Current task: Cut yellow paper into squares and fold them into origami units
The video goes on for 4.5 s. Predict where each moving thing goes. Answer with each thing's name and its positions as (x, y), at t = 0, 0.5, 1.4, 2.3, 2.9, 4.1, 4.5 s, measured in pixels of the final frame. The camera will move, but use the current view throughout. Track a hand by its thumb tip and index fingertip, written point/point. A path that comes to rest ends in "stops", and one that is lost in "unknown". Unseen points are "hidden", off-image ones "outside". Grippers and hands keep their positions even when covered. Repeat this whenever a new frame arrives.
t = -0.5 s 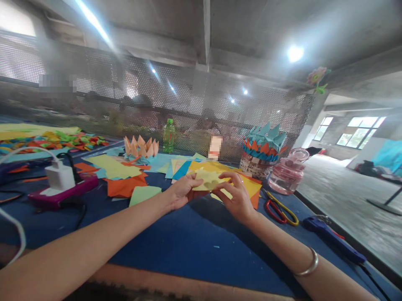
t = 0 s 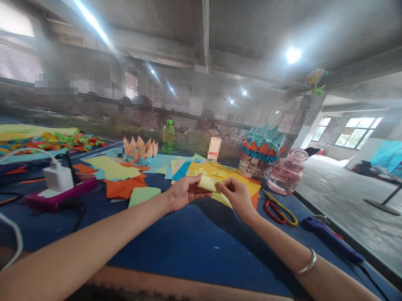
left hand: (205, 178)/(211, 178) (211, 185)/(212, 184) (209, 185)/(212, 183) (211, 184)/(211, 183) (214, 185)/(213, 187) (215, 191)/(209, 193) (213, 192)/(205, 195)
right hand: (217, 183)/(221, 189) (216, 183)/(222, 182) (217, 183)/(220, 189) (215, 184)/(220, 191) (211, 190)/(211, 196) (213, 187)/(214, 196) (213, 188)/(214, 196)

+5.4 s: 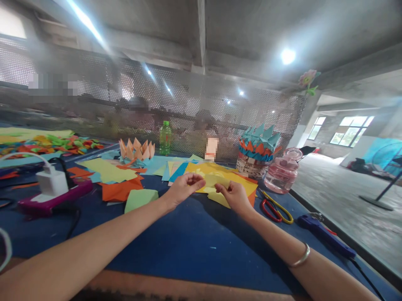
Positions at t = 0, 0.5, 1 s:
left hand: (207, 185)/(203, 185) (211, 195)/(209, 194) (209, 194)/(204, 198)

